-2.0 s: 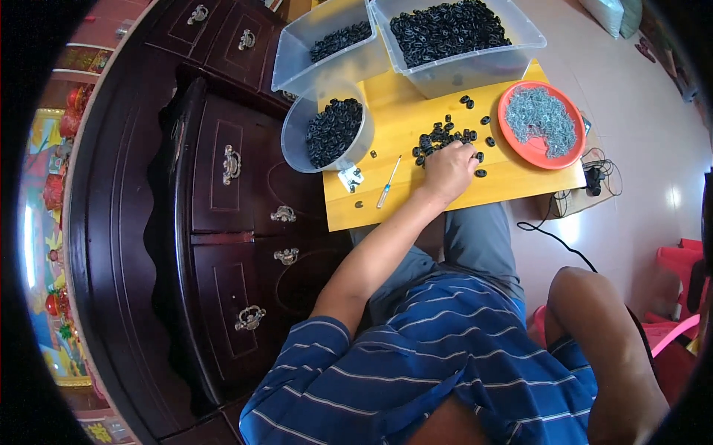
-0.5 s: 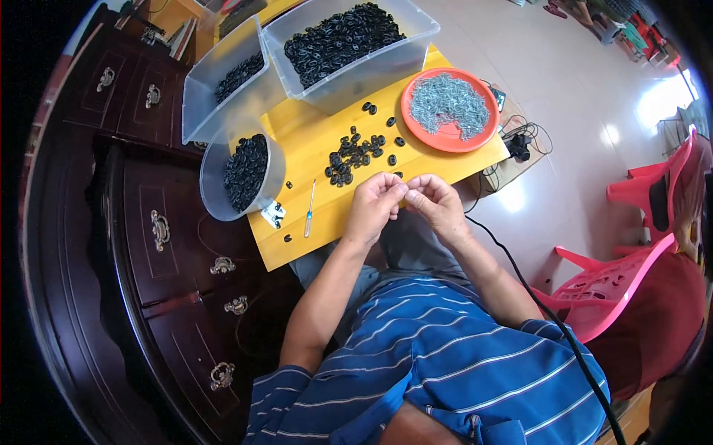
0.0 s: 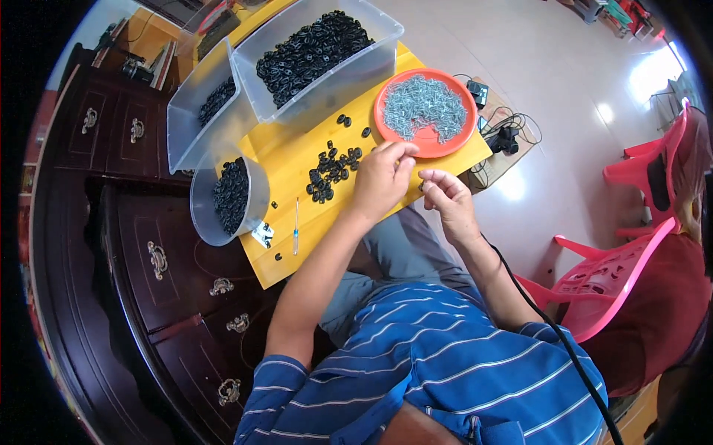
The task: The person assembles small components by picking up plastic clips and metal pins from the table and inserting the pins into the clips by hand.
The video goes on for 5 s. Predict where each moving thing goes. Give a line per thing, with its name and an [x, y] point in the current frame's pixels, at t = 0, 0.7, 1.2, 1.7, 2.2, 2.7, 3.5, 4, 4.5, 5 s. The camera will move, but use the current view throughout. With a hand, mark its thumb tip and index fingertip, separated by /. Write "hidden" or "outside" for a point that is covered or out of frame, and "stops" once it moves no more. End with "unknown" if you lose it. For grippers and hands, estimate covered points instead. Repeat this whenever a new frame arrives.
black plastic clip half: [422, 186] [425, 188] [425, 188] [424, 189] [398, 198] [374, 226] hidden hidden [377, 182] [370, 209]
small metal spring pin: hidden hidden hidden hidden [393, 194] [370, 226] hidden hidden hidden hidden
left hand: [412, 158]/[415, 153] [429, 144]/[435, 143] [420, 160]/[421, 151] [419, 159]/[418, 155] [388, 194]/[388, 189] [367, 229]/[367, 228] [344, 237]/[343, 240] [333, 233]/[338, 240] [336, 229]/[338, 234] [349, 217]/[350, 220]
right hand: [426, 185]/[422, 177] [428, 188]/[422, 182] [427, 188]/[422, 182] [428, 189]/[423, 183] [403, 194]/[399, 195] [376, 225]/[378, 225] [361, 212]/[364, 214] [369, 168]/[373, 165] [378, 179]/[379, 175] [374, 205]/[368, 201]

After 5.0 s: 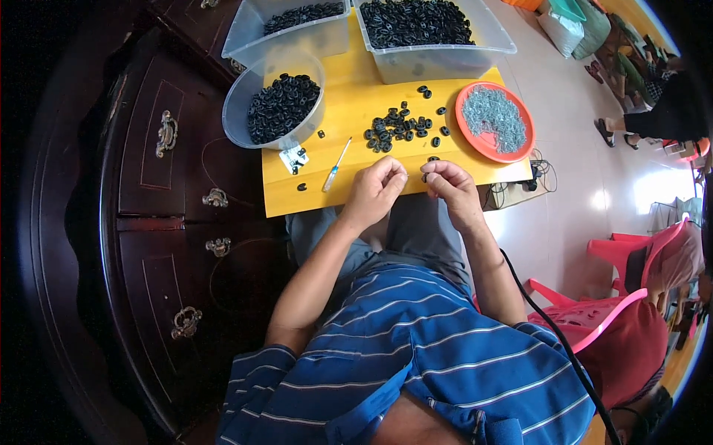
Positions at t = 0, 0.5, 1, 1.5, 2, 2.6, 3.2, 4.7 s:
black plastic clip half: [424, 177] [418, 183] [417, 185] [411, 192] [410, 187] [428, 174] [426, 174] [408, 182]
black plastic clip half: hidden hidden hidden hidden hidden [392, 160] hidden [401, 176]
left hand: [403, 175]/[401, 178] [409, 182]/[407, 182] [410, 183]/[407, 183] [406, 189]/[402, 190] [402, 185]/[400, 183] [393, 166]/[393, 152] [389, 171]/[386, 166] [398, 177]/[404, 168]
right hand: [431, 175]/[425, 169] [423, 180]/[423, 169] [422, 182]/[424, 172] [413, 189]/[420, 184] [416, 183]/[421, 178] [434, 171]/[434, 168] [432, 172]/[433, 167] [414, 180]/[414, 174]

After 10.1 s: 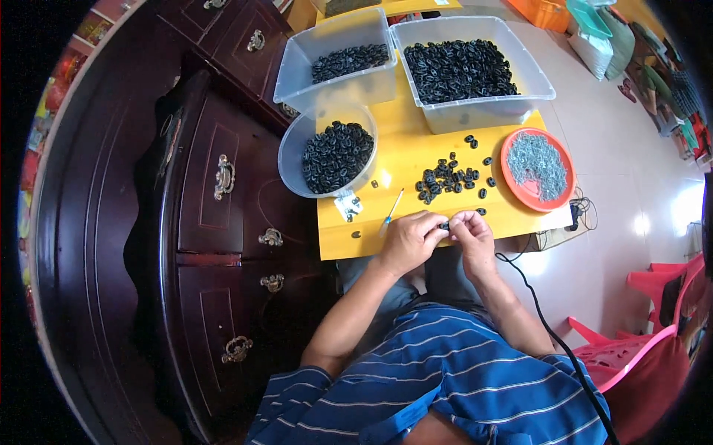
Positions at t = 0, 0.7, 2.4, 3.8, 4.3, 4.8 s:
left hand: [444, 229]/[444, 222] [344, 104]/[340, 83] [461, 197]/[457, 194] [412, 224]/[411, 219] [425, 229]/[422, 225] [430, 230]/[429, 226]
right hand: [454, 221]/[455, 221] [450, 223]/[450, 222] [491, 213]/[491, 213] [447, 190]/[452, 188] [446, 222]/[445, 221] [446, 229]/[442, 222]

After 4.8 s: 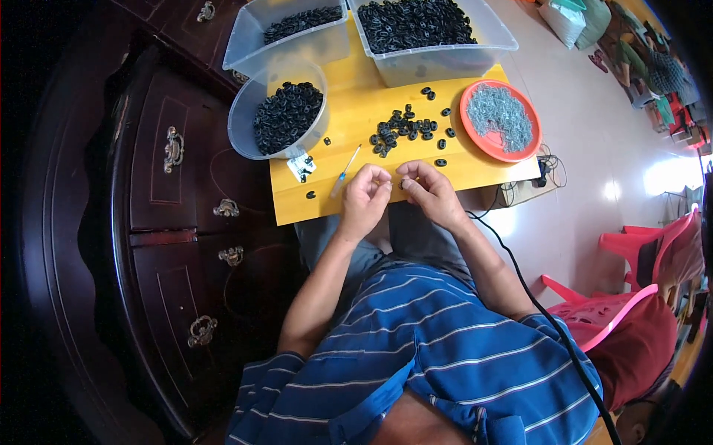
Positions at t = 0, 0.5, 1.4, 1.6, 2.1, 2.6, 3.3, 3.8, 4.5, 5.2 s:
black plastic clip half: [402, 185] [400, 191] [412, 193] [439, 185] [457, 178] [447, 178] [430, 179] [429, 179] [427, 183] [427, 185]
black plastic clip half: [440, 162] [440, 162] [440, 162] [440, 162] [431, 166] [421, 169] [412, 172] [411, 169] [417, 175] [422, 180]
small metal spring pin: hidden [399, 187] [411, 190] [438, 182] [455, 176] [446, 176] [428, 177] [427, 177] [425, 181] hidden
left hand: [388, 185]/[386, 180] [394, 188]/[394, 183] [405, 189]/[406, 177] [420, 182]/[422, 165] [442, 168]/[442, 158] [418, 166]/[424, 161] [414, 180]/[417, 166] [410, 177]/[414, 162] [416, 182]/[422, 168] [419, 189]/[429, 174]
right hand: [404, 183]/[400, 176] [404, 189]/[406, 182] [416, 189]/[420, 182] [442, 184]/[445, 178] [461, 179]/[464, 172] [451, 178]/[453, 171] [435, 178]/[436, 170] [433, 179]/[434, 171] [434, 182]/[433, 172] [433, 185]/[433, 174]

